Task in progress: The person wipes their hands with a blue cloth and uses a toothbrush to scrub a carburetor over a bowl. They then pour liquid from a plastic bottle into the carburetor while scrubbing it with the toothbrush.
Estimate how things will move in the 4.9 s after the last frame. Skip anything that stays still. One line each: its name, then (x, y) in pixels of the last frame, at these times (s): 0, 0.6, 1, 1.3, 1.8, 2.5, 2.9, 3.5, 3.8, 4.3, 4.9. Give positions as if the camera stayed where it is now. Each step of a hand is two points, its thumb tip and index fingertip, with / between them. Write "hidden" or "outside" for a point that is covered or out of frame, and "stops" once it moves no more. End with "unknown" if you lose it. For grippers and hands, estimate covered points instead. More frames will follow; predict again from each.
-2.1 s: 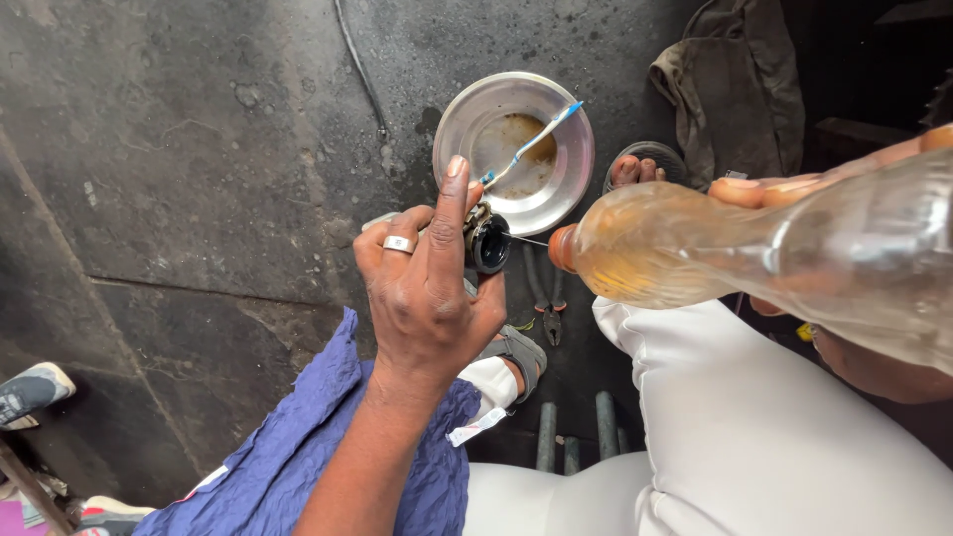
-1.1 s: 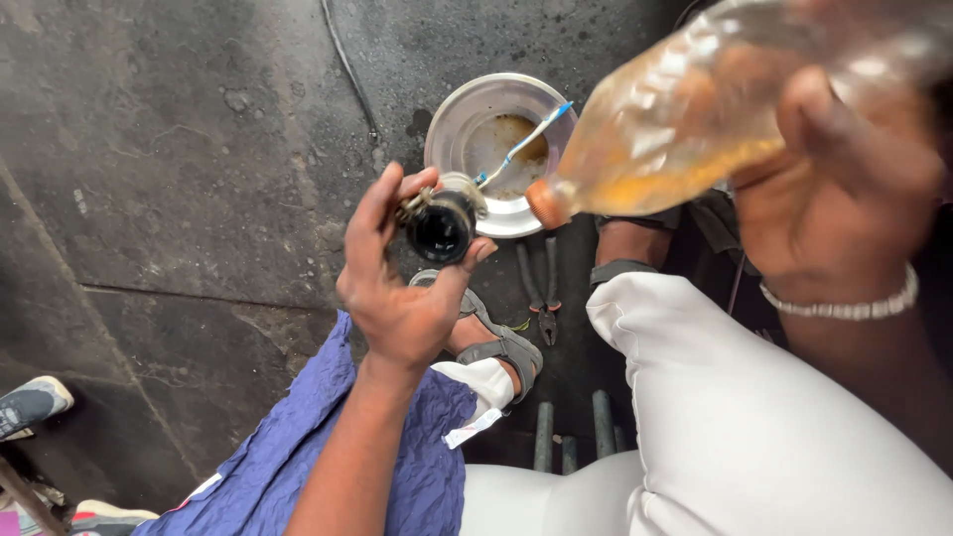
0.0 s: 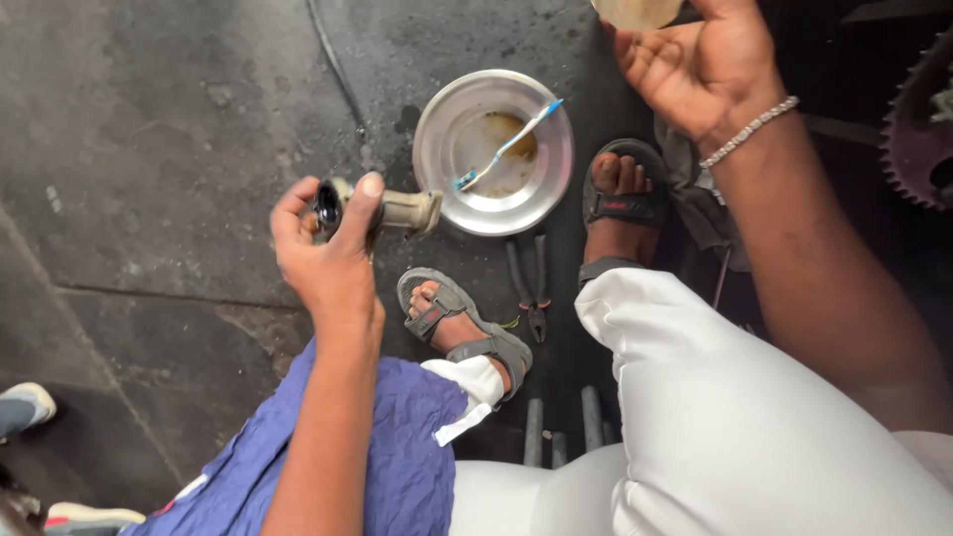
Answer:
clear plastic bottle with orange cap: (637, 10) (649, 37) stops
blue and white toothbrush: (509, 144) (509, 144) (503, 162) (526, 143) (532, 189) (543, 276) (537, 231) (542, 191) (546, 163) (530, 176) (449, 226)
metal carburetor part with black collar: (378, 210) (459, 235) (474, 259) (454, 255) (465, 191) (508, 243) (495, 221) (503, 202) (501, 192) (487, 191) (444, 211)
left hand: (370, 185)/(325, 182) (445, 228)/(462, 238) (461, 250)/(475, 252) (448, 266)/(466, 241) (475, 240)/(445, 207) (529, 260)/(501, 235) (507, 242)/(475, 210) (512, 211)/(475, 188) (514, 207)/(477, 183) (510, 211)/(463, 188) (456, 226)/(424, 209)
right hand: outside (719, 39)/(641, 65) (517, 164)/(500, 145) (536, 160)/(527, 151) (547, 224)/(529, 191) (556, 260)/(549, 242) (556, 226)/(547, 218) (570, 184)/(562, 169) (576, 160)/(569, 143) (570, 165)/(565, 146) (487, 207)/(481, 196)

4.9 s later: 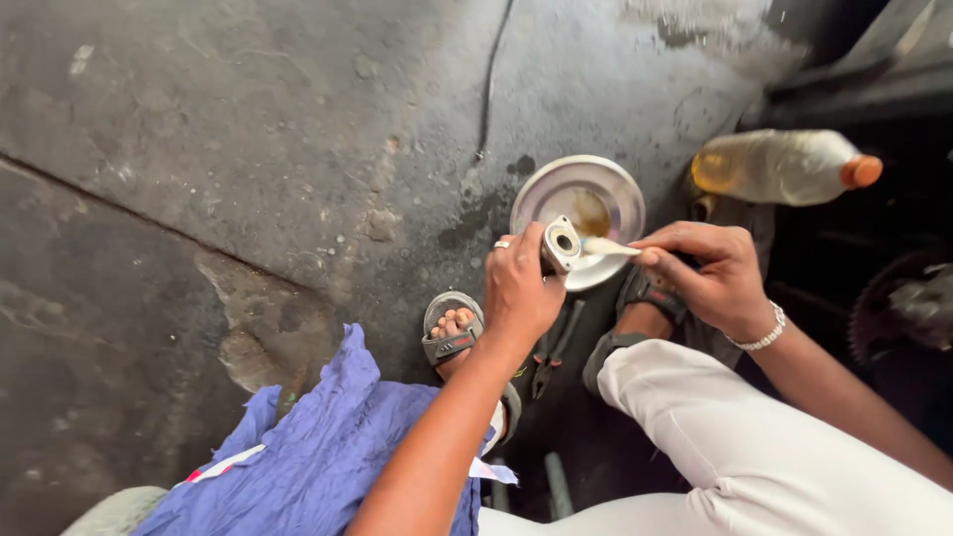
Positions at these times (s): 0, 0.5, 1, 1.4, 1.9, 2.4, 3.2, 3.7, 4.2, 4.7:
blue and white toothbrush: (637, 252) (615, 254) (618, 255) (614, 258) (606, 268) (606, 250) (602, 247) (608, 268) (601, 265) (625, 262)
metal carburetor part with black collar: (560, 246) (560, 266) (555, 265) (551, 262) (547, 262) (541, 263) (531, 271) (548, 268) (545, 257) (552, 253)
left hand: (559, 263)/(544, 236) (562, 273)/(558, 259) (557, 270)/(555, 256) (554, 264)/(549, 249) (545, 276)/(544, 255) (543, 275)/(538, 254) (540, 289)/(520, 267) (549, 283)/(543, 253) (548, 272)/(543, 245) (543, 274)/(546, 245)
right hand: (642, 253)/(635, 243) (623, 264)/(622, 255) (623, 261)/(623, 254) (623, 260)/(624, 254) (611, 269)/(610, 263) (613, 253)/(615, 248) (616, 256)/(610, 247) (619, 269)/(617, 258) (614, 272)/(609, 261) (635, 270)/(631, 259)

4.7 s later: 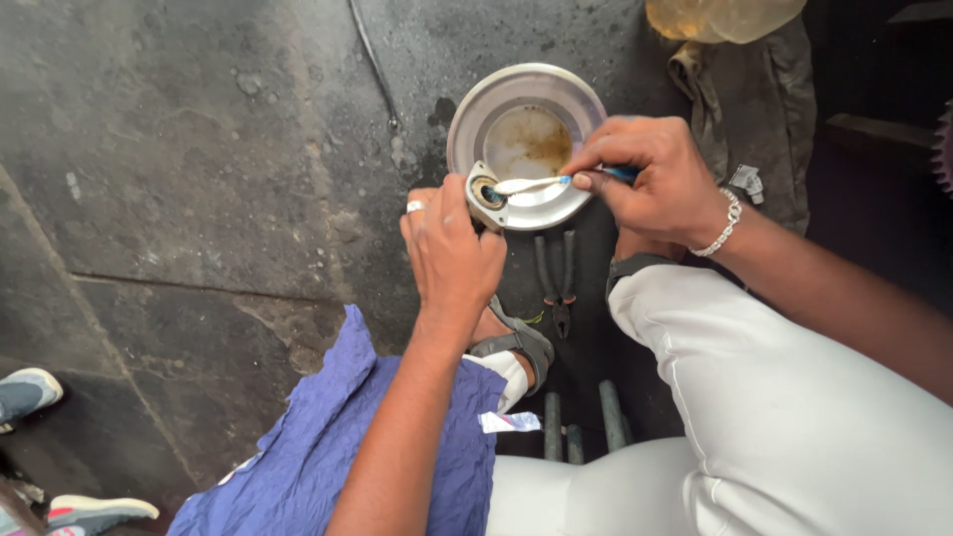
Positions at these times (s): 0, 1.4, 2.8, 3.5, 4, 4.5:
blue and white toothbrush: (561, 180) (529, 190) (533, 321) (492, 342) (513, 313) (540, 277)
metal carburetor part with black collar: (484, 198) (503, 218) (542, 252) (537, 317) (581, 216) (525, 246)
left hand: (484, 223)/(471, 194) (493, 217)/(482, 203) (561, 304)/(562, 279) (603, 375)/(513, 307) (641, 272)/(525, 187) (580, 294)/(539, 197)
right hand: (580, 184)/(567, 174) (538, 199)/(544, 184) (593, 307)/(539, 319) (545, 324)/(465, 336) (564, 298)/(483, 303) (580, 279)/(563, 276)

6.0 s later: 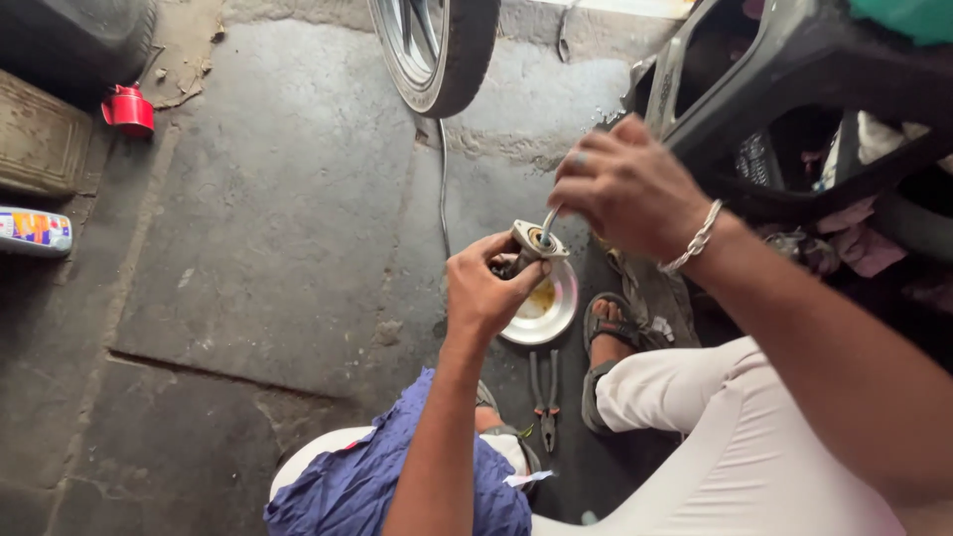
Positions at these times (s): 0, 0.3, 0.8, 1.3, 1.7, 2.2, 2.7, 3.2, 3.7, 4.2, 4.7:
blue and white toothbrush: (552, 214) (554, 206) (545, 220) (548, 216) (526, 248) (550, 209) (549, 209) (551, 231) (556, 214) (550, 196) (534, 230)
metal carburetor part with black collar: (529, 250) (524, 254) (524, 253) (521, 258) (519, 258) (514, 249) (514, 279) (523, 300) (521, 295) (517, 282) (513, 297)
left hand: (541, 259)/(527, 231) (553, 265)/(522, 258) (527, 268)/(511, 246) (525, 269)/(508, 254) (513, 261)/(511, 247) (526, 266)/(471, 187) (528, 274)/(501, 207) (511, 270)/(554, 235) (515, 263)/(559, 241) (507, 254)/(554, 239) (503, 261)/(559, 267)
right hand: (564, 198)/(564, 200) (566, 188)/(568, 190) (562, 198)/(567, 197) (562, 208)/(564, 207) (545, 232)/(552, 230) (580, 198)/(565, 192) (575, 200)/(555, 193) (585, 208)/(559, 201) (578, 205)/(554, 198) (562, 205)/(552, 197) (547, 221)/(536, 213)

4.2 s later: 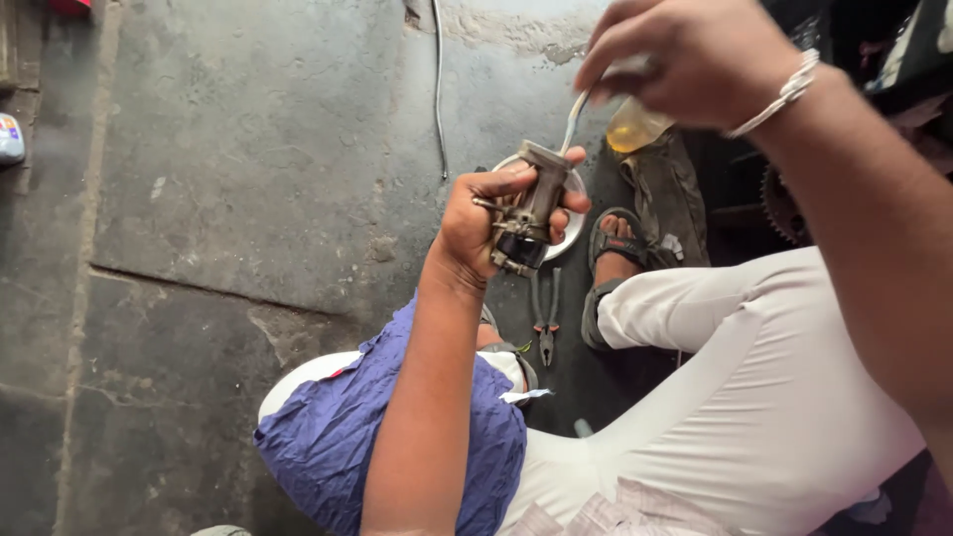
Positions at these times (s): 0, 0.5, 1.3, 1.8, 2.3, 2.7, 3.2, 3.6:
blue and white toothbrush: (579, 103) (560, 143) (575, 126) (569, 137) (561, 164) (571, 150) (609, 73) (573, 189)
metal carburetor part with black collar: (532, 207) (527, 224) (534, 187) (540, 180) (544, 187) (536, 235) (526, 202) (485, 190)
left hand: (523, 174)/(577, 158) (519, 181)/(580, 190) (526, 195)/(516, 184) (529, 195)/(535, 173) (552, 197)/(542, 171) (545, 210)/(561, 201) (532, 170)/(546, 186) (464, 159)/(476, 160)
right hand: (592, 115)/(582, 104) (576, 132)/(565, 121) (585, 130)/(582, 125) (592, 142)/(585, 130) (582, 159)/(570, 156) (585, 146)/(575, 145) (638, 61)/(625, 54) (592, 159)/(595, 162)

